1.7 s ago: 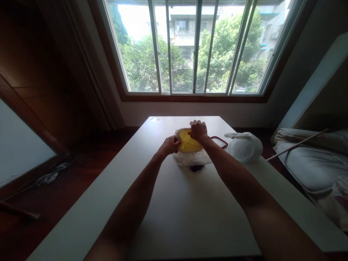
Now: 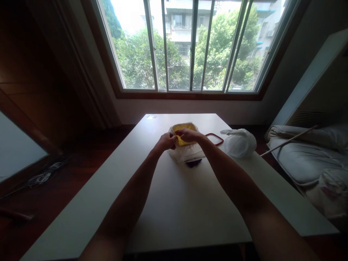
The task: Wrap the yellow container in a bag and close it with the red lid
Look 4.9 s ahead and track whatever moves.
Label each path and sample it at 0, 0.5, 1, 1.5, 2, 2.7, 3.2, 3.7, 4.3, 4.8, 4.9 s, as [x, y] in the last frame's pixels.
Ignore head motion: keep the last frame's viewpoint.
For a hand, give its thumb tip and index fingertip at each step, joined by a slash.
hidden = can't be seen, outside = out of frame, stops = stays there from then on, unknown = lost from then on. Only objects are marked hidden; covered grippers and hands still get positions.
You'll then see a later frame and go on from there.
left hand: [177, 138]/[176, 139] [176, 138]/[175, 139] [175, 138]/[174, 138] [176, 138]/[169, 135] [186, 158]/[178, 152] unknown
right hand: [181, 138]/[175, 138] [187, 136]/[182, 134] [192, 133]/[197, 126] [194, 136]/[194, 132] [194, 136]/[195, 132] [194, 137]/[195, 135] [194, 138]/[194, 136] [193, 137]/[195, 135] [195, 135]/[195, 133] [196, 130]/[194, 131] [195, 130]/[194, 130]

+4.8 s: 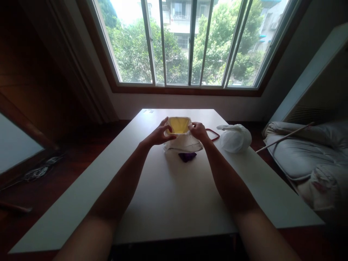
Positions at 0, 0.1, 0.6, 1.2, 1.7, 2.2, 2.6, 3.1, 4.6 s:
red ring-shaped lid: [211, 135] [211, 135] [211, 135] [211, 135] [208, 135] [203, 124] [196, 108] [176, 112] [174, 124]
left hand: [176, 138]/[172, 133] [176, 137]/[172, 134] [174, 133]/[171, 133] [172, 132]/[170, 127] [174, 138]/[172, 131] [175, 138]/[172, 129] [174, 132]/[171, 121] [171, 127]/[169, 116] [169, 130]/[167, 129]
right hand: [189, 125]/[189, 126] [189, 125]/[188, 125] [183, 134]/[189, 120] [193, 122]/[193, 122] [204, 141]/[205, 138] [203, 128]/[202, 125] [199, 115]/[197, 109] [188, 116]/[187, 113] [185, 124]/[186, 123]

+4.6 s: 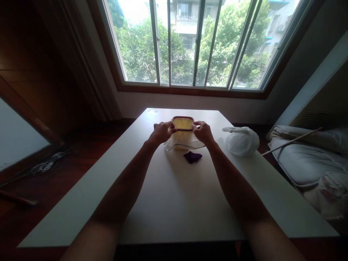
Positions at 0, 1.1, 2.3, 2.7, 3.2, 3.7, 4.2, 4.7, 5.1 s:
red ring-shaped lid: [183, 124] [182, 117] [183, 123] stops
left hand: [177, 130]/[175, 129] [168, 122]/[170, 117] [175, 129]/[174, 127] [176, 130]/[174, 130] [176, 129]/[174, 129] [177, 133]/[173, 127] [177, 135]/[174, 130] [176, 127]/[174, 130] [175, 127]/[172, 131]

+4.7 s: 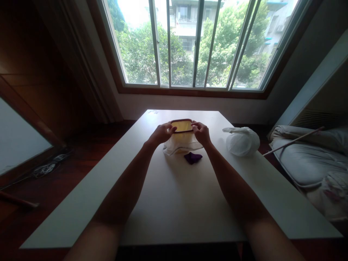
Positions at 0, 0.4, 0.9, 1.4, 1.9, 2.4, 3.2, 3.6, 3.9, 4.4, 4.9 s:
left hand: [176, 128]/[174, 131] [175, 128]/[172, 132] [174, 129]/[174, 131] [173, 130]/[174, 130] [176, 125]/[176, 125] [182, 133]/[185, 131] stops

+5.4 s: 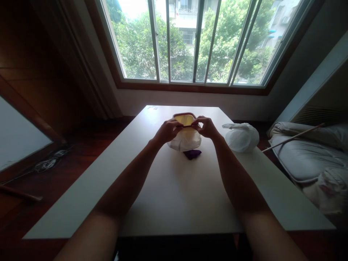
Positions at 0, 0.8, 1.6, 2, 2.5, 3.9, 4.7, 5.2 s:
left hand: [182, 127]/[184, 126] [182, 128]/[184, 128] [183, 129]/[185, 129] [179, 123]/[180, 118] [178, 124]/[179, 123] [175, 124]/[175, 120] [171, 123]/[174, 122] [171, 131]/[173, 123]
right hand: [194, 126]/[191, 126] [192, 127]/[191, 127] [193, 121]/[190, 119] [195, 121]/[190, 118] [195, 121]/[189, 119] [193, 121]/[188, 117] [194, 122]/[191, 122] [194, 121]/[193, 122]

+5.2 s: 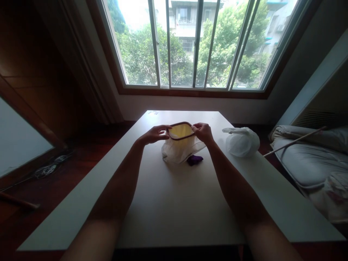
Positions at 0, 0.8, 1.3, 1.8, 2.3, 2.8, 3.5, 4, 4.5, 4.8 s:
left hand: [170, 137]/[172, 129] [177, 136]/[176, 131] [177, 136]/[176, 130] [176, 136]/[175, 130] [176, 135]/[176, 130] [175, 128]/[175, 127] [174, 126]/[175, 126] [175, 125]/[177, 126] [186, 139]/[188, 136] [182, 136]/[184, 135]

